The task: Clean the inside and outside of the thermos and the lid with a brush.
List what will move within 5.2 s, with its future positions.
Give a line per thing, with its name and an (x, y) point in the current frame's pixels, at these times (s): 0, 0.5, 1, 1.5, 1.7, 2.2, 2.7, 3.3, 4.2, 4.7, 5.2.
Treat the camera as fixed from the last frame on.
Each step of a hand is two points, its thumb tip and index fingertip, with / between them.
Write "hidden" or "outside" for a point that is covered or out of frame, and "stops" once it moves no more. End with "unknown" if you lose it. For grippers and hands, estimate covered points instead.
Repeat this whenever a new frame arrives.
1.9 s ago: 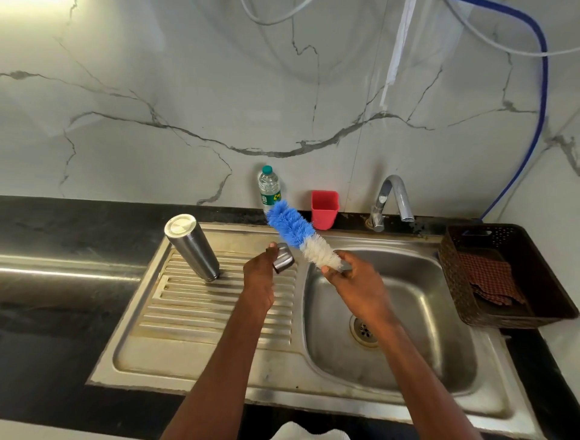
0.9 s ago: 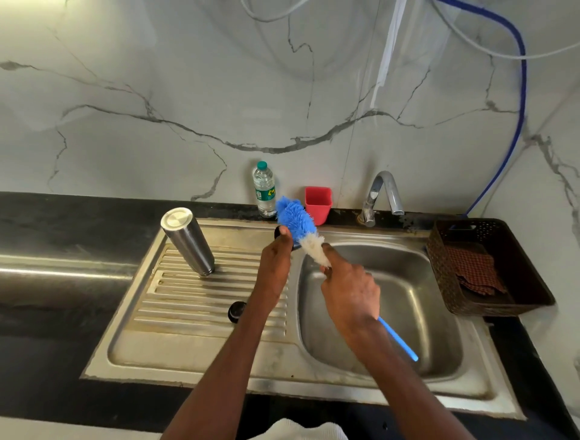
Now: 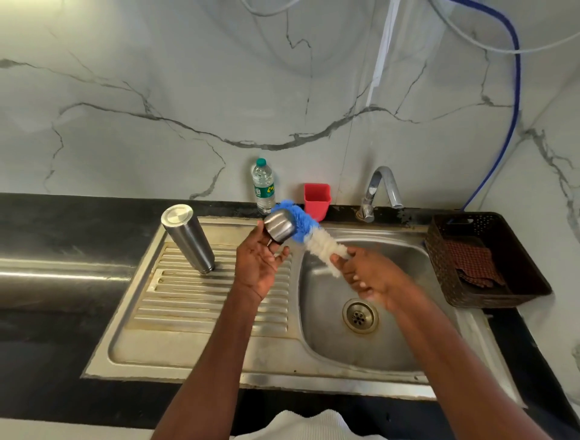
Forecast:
blue and white bottle brush: (326, 249) (313, 254) (308, 263) (312, 256) (311, 253) (314, 268) (315, 252) (324, 261) (329, 248) (316, 262) (322, 267)
steel thermos cup lid: (280, 226) (288, 219) (266, 223) (274, 238) (286, 248) (268, 242) (290, 251) (284, 257) (281, 229) (289, 224) (285, 234)
left hand: (268, 224)/(282, 222) (279, 220)/(298, 234) (268, 223)/(277, 228) (231, 223)/(284, 227) (244, 224)/(292, 233) (241, 220)/(275, 227) (274, 222)/(291, 259) (281, 241)/(283, 269) (233, 230)/(284, 222) (257, 225)/(289, 219) (237, 223)/(283, 229)
right hand: (339, 263)/(332, 254) (315, 269)/(322, 269) (311, 277)/(310, 277) (323, 274)/(321, 246) (321, 270)/(319, 241) (333, 289)/(323, 256) (334, 272)/(324, 242) (331, 273)/(326, 248) (340, 266)/(332, 256) (317, 275)/(320, 277) (326, 282)/(325, 282)

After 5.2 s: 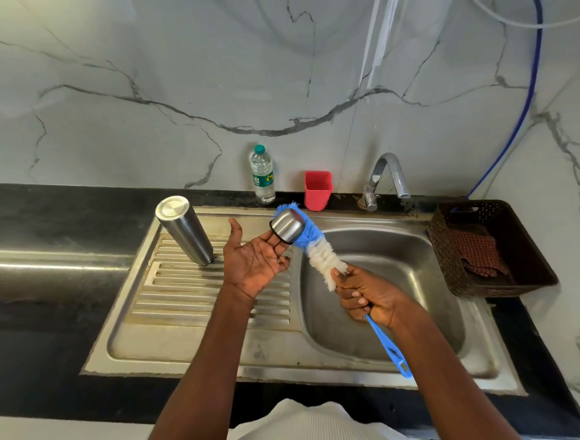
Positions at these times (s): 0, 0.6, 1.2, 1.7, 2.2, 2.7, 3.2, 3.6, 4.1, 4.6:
blue and white bottle brush: (326, 260) (320, 244) (323, 241) (330, 254) (343, 245) (354, 247) (345, 258) (342, 267) (342, 253) (342, 258)
steel thermos cup lid: (287, 226) (281, 230) (294, 236) (284, 228) (298, 245) (311, 251) (306, 232) (321, 228) (311, 242) (285, 246)
left hand: (236, 216)/(284, 221) (257, 214)/(288, 218) (281, 229)/(293, 230) (270, 220)/(286, 223) (289, 231)/(301, 253) (307, 253)/(312, 242) (295, 234)/(303, 230) (314, 227)/(326, 231) (317, 241)/(320, 242) (289, 246)/(277, 242)
right hand: (330, 276)/(330, 276) (333, 262)/(329, 233) (331, 259)/(329, 231) (339, 270)/(339, 243) (361, 255)/(349, 236) (362, 257)/(357, 236) (357, 282)/(347, 270) (348, 285)/(347, 277) (352, 270)/(350, 242) (359, 277)/(363, 267)

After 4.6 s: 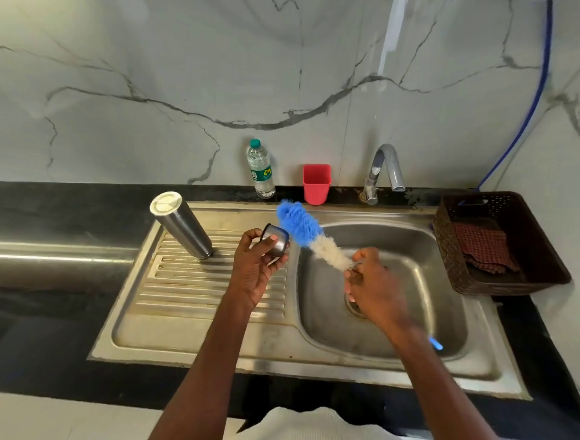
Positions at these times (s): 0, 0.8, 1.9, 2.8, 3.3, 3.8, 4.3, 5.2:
blue and white bottle brush: (332, 253) (316, 258) (321, 268) (298, 264) (294, 269) (294, 269) (290, 273) (298, 257)
steel thermos cup lid: (275, 240) (250, 247) (243, 243) (238, 246) (234, 246) (230, 252) stops
black thermos stopper: (236, 295) (236, 295) (236, 295) (236, 295) (236, 295) (236, 295) (238, 290) (262, 233)
left hand: (279, 241)/(267, 236) (239, 227)/(252, 242) (255, 249)/(238, 233) (245, 253)/(239, 234) (244, 253)/(226, 242) (236, 259)/(223, 247) (248, 294)/(236, 284) (270, 239)/(265, 226)
right hand: (348, 272)/(353, 262) (345, 262)/(337, 262) (338, 277)/(342, 289) (310, 276)/(312, 289) (307, 279)/(306, 292) (307, 281)/(307, 295) (303, 283)/(306, 291) (314, 278)/(303, 239)

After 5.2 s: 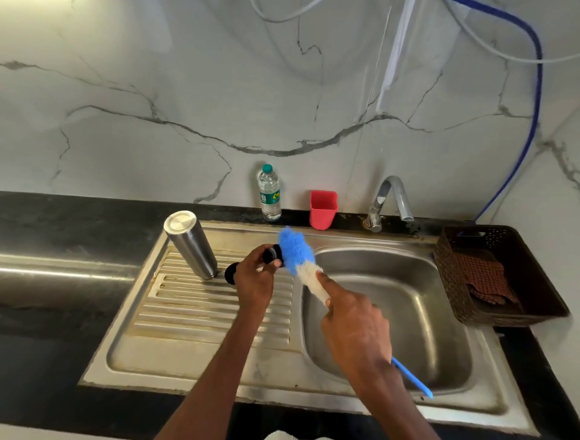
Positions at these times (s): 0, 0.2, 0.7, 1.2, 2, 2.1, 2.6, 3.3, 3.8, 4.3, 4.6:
blue and white bottle brush: (314, 280) (320, 268) (334, 260) (360, 254) (352, 248) (354, 246) (344, 250) (339, 260) (326, 253) (327, 272) (320, 264)
black thermos stopper: (274, 255) (279, 258) (303, 255) (288, 232) (296, 244) (300, 244) (290, 237) (286, 228) (292, 243) (276, 247) (278, 247)
left hand: (280, 261)/(276, 248) (282, 265)/(278, 249) (299, 265)/(304, 242) (284, 240)/(277, 226) (290, 256)/(290, 234) (294, 258)/(294, 232) (294, 244)/(289, 233) (288, 242)/(288, 233) (290, 245)/(289, 238) (270, 251)/(271, 250) (275, 252)/(275, 249)
right hand: (330, 302)/(319, 263) (343, 288)/(327, 249) (356, 279)/(341, 254) (379, 279)/(368, 240) (378, 263)/(366, 250) (383, 263)/(368, 251) (367, 267)/(353, 247) (355, 285)/(346, 275) (348, 282)/(336, 241) (350, 298)/(337, 259) (351, 296)/(333, 249)

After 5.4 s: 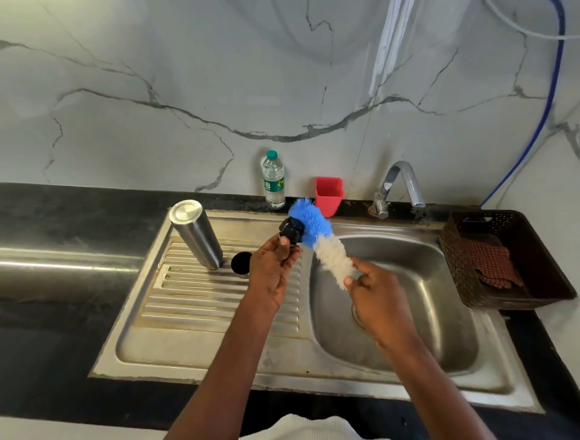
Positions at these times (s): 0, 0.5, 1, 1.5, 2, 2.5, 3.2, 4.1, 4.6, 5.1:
blue and white bottle brush: (334, 259) (336, 253) (338, 253) (348, 250) (327, 270) (339, 266) (329, 264) (342, 262) (334, 266) (330, 261)
black thermos stopper: (291, 230) (294, 234) (302, 249) (304, 242) (293, 226) (276, 234) (288, 235) (301, 251) (287, 243) (289, 239)
left hand: (288, 239)/(290, 236) (293, 239)/(290, 235) (294, 255)/(297, 237) (298, 253)/(293, 233) (292, 244)/(282, 224) (278, 235)/(269, 230) (282, 229)/(287, 226) (298, 229)/(298, 237) (284, 235)/(293, 233) (299, 244)/(288, 227)
right hand: (346, 280)/(348, 252) (366, 281)/(346, 237) (364, 275)/(343, 239) (368, 264)/(359, 252) (338, 295)/(337, 290) (350, 285)/(347, 271) (345, 287)/(339, 253) (355, 283)/(353, 253) (354, 290)/(343, 254) (354, 290)/(332, 250)

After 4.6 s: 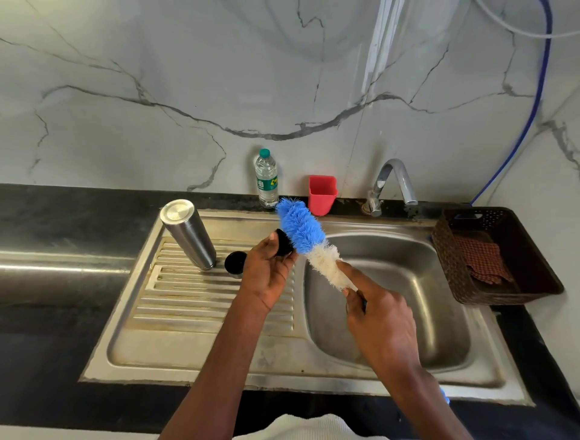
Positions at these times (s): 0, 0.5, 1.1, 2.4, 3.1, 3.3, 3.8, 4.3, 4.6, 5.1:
blue and white bottle brush: (329, 265) (325, 260) (343, 249) (345, 254) (329, 247) (329, 252) (337, 242) (342, 247) (354, 233) (348, 250)
black thermos stopper: (282, 242) (284, 238) (285, 241) (307, 231) (283, 229) (286, 232) (279, 228) (299, 235) (289, 231) (306, 230)
left hand: (278, 235)/(288, 233) (294, 244)/(283, 227) (285, 249)/(280, 227) (302, 234)/(300, 228) (282, 225)/(281, 226) (290, 240)/(285, 224) (281, 232)/(272, 223) (296, 236)/(294, 223) (276, 236)/(288, 232) (308, 234)/(297, 227)
right hand: (349, 289)/(338, 254) (350, 289)/(327, 250) (366, 258)/(354, 247) (360, 275)/(355, 243) (356, 272)/(338, 234) (354, 279)/(335, 241) (362, 254)/(354, 241) (372, 278)/(348, 236) (373, 255)/(366, 225) (360, 268)/(356, 239)

